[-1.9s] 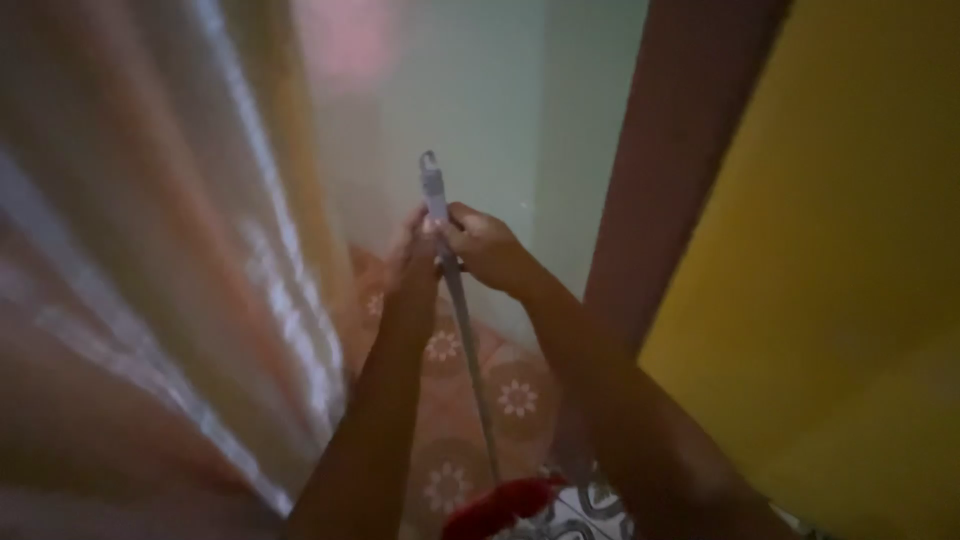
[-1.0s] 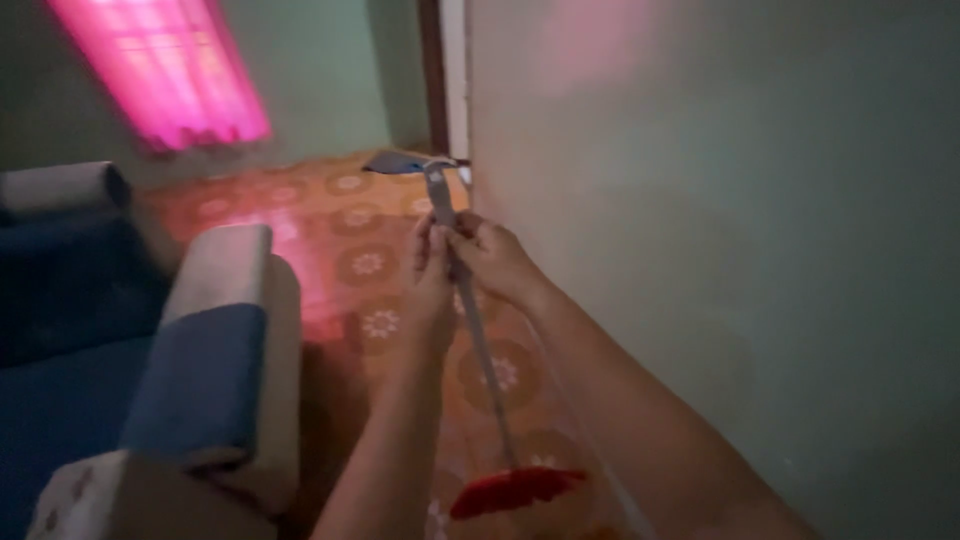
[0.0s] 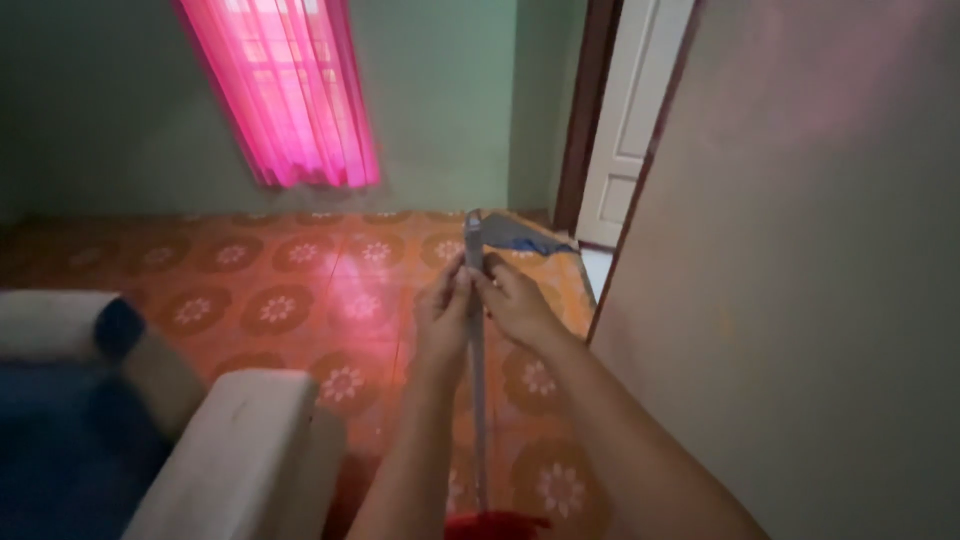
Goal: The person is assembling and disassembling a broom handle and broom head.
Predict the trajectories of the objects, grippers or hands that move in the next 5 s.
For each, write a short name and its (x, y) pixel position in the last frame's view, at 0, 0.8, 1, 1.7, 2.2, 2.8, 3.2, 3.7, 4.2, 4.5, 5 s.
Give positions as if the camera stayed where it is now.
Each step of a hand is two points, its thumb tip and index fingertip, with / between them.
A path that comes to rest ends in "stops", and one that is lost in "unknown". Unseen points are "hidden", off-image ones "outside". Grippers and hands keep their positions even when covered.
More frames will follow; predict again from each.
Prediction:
red broom with gray handle: (480, 382) (493, 151) (500, 131) (555, 86) (620, 84) (694, 85) (734, 72) (799, 106) (908, 126) outside outside
left hand: (467, 275)/(473, 254) (491, 99)/(498, 91) (503, 83)/(509, 78) (566, 45)/(576, 43) (648, 48)/(659, 49) (728, 56)/(739, 53) (773, 43)/(789, 45) (853, 78)/(871, 80) outside outside outside
right hand: (472, 273)/(466, 268) (495, 92)/(495, 96) (505, 80)/(505, 82) (569, 46)/(571, 50) (652, 53)/(655, 56) (731, 53)/(731, 57) (777, 45)/(786, 49) (855, 80)/(867, 83) outside outside outside

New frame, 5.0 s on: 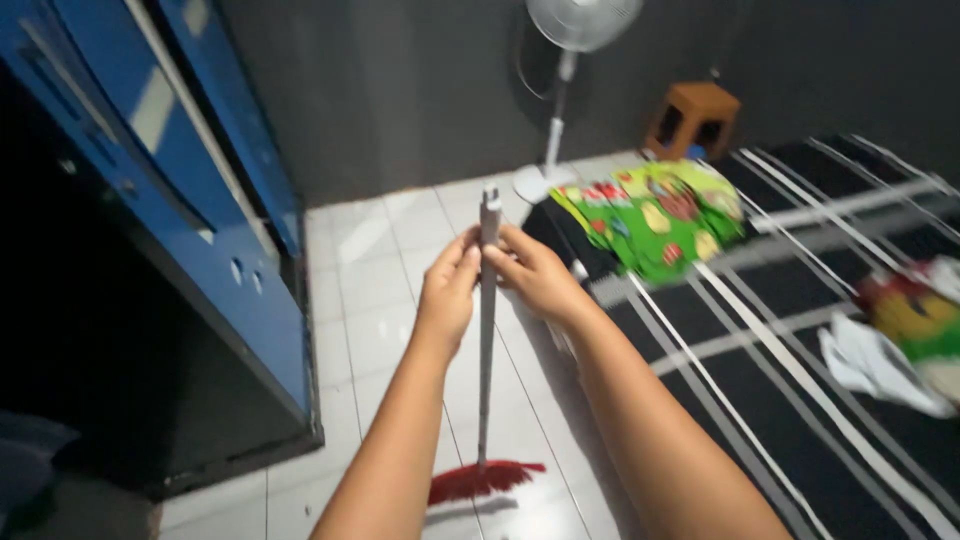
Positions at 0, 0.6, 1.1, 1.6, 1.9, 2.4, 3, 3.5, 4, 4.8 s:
red broom with gray handle: (486, 360) (431, 182) (425, 106) (444, 57) (484, 54) (545, 42) (609, 38) (652, 36) (666, 50) (672, 71)
left hand: (473, 249)/(483, 228) (425, 111)/(427, 99) (439, 54)/(441, 43) (469, 27)/outside (515, 34)/(520, 5) (580, 35)/(594, 2) (637, 51)/(652, 30) (661, 55)/(663, 58) (664, 72)/(675, 70) (673, 95)/(675, 95)
right hand: (489, 252)/(482, 238) (429, 106)/(424, 111) (441, 34)/(441, 57) outside/(467, 6) outside/(510, 2) outside/(584, 1) (644, 1)/(639, 13) (679, 22)/(667, 35) (683, 41)/(672, 51) (684, 62)/(680, 70)

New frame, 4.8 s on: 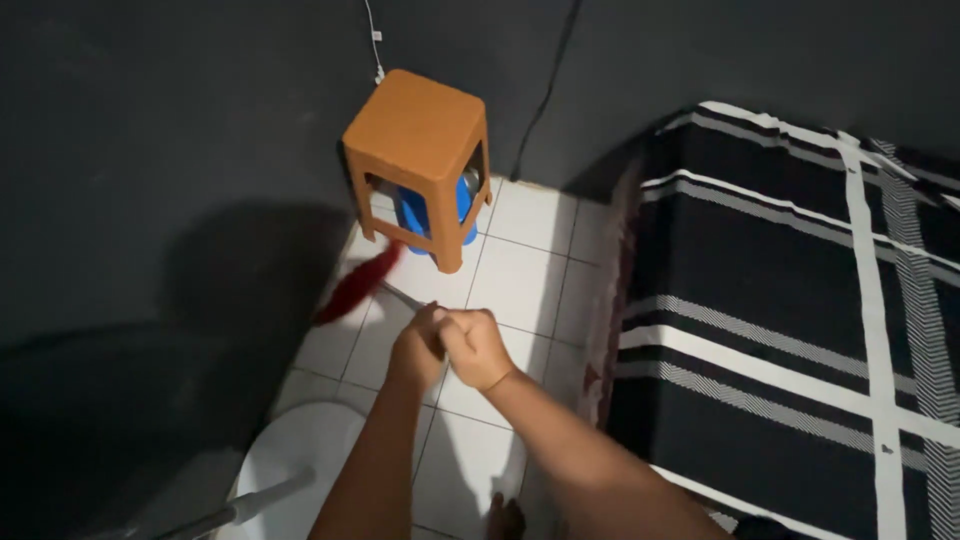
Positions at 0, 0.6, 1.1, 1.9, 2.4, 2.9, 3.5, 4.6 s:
red broom with gray handle: (402, 297) (484, 309) (608, 210) (571, 249) (604, 246) (531, 301) (492, 326) (365, 433)
left hand: (444, 324)/(439, 304) (560, 292)/(565, 276) (594, 251)/(593, 235) (661, 207)/(650, 199) (613, 293)/(615, 281) (612, 242)/(601, 245) (560, 306)/(557, 295) (446, 366)/(439, 348)
right hand: (441, 318)/(450, 343) (595, 221)/(581, 266) (584, 233)/(594, 244) (658, 151)/(664, 175) (588, 279)/(601, 285) (620, 186)/(625, 212) (540, 276)/(564, 291) (404, 351)/(426, 370)

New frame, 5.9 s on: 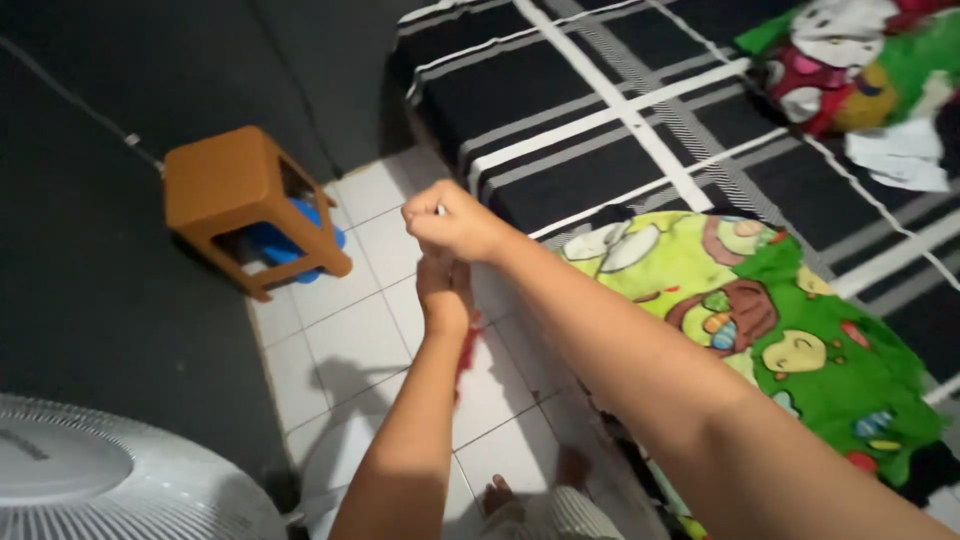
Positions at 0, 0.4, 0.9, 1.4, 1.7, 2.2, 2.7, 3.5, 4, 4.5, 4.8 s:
red broom with gray handle: (470, 337) (449, 321) (593, 517) (534, 535) outside outside outside outside outside outside outside
left hand: (466, 255)/(461, 256) (494, 316)/(493, 309) (624, 438)/(614, 408) (609, 532)/(607, 504) outside outside outside outside outside outside outside
right hand: (412, 230)/(439, 238) (494, 321)/(500, 331) (621, 418)/(637, 444) outside outside outside outside outside outside outside outside

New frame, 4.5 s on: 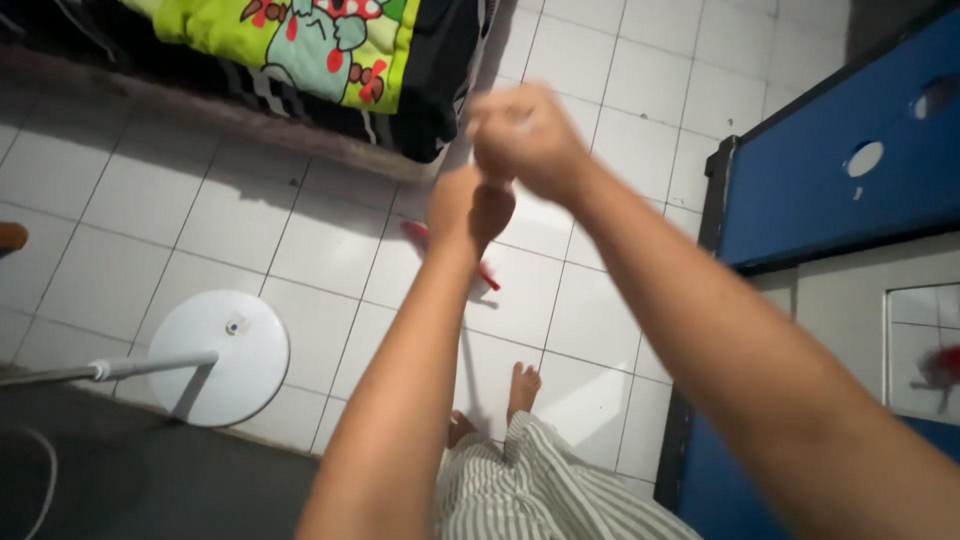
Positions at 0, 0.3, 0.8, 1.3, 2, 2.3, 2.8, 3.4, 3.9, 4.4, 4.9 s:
red broom with gray handle: (483, 272) (461, 223) (481, 244) (608, 212) (528, 164) (632, 60) (603, 126) (602, 173) (438, 446) (512, 321) (513, 357)
left hand: (501, 180)/(496, 188) (459, 250)/(447, 244) (543, 189)/(533, 203) (627, 129)/(613, 140) (566, 179)/(562, 185) (636, 133)/(626, 133) (653, 136)/(640, 128) (638, 270)/(660, 269) (468, 477)/(496, 504) (530, 347)/(533, 349) (530, 440)/(547, 447)
right hand: (477, 127)/(501, 156) (470, 152)/(469, 170) (535, 168)/(554, 177) (671, 39)/(686, 72) (605, 123)/(616, 138) (674, 65)/(659, 64) (685, 18)/(688, 45) (708, 215)/(694, 208) (573, 424)/(559, 412) (564, 316)/(544, 327) (620, 483)/(579, 484)

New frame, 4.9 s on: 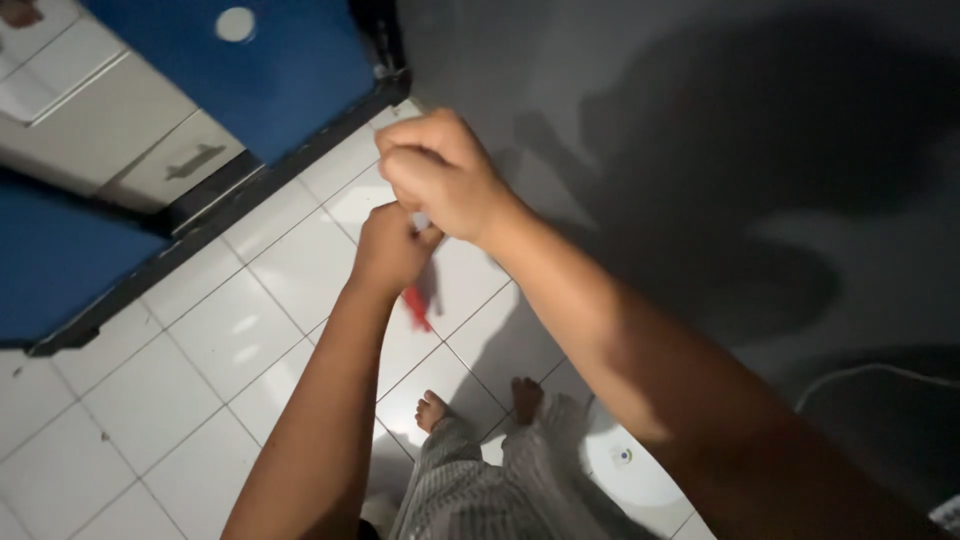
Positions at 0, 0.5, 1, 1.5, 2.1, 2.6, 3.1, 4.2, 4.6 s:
red broom with gray handle: (414, 300) (529, 271) (270, 315) (369, 208) (212, 154) (303, 59) (141, 111) outside outside
left hand: (445, 228)/(436, 214) (490, 292)/(485, 277) (361, 316)/(348, 312) (350, 157)/(352, 143) (296, 171)/(300, 168) (317, 29)/(317, 27) (213, 149)/(217, 142) outside/(3, 315) outside
right hand: (396, 162)/(427, 182) (436, 270)/(446, 280) (336, 300)/(349, 313) (220, 153)/(248, 157) (250, 132)/(264, 142) outside (106, 141)/(128, 140) outside outside

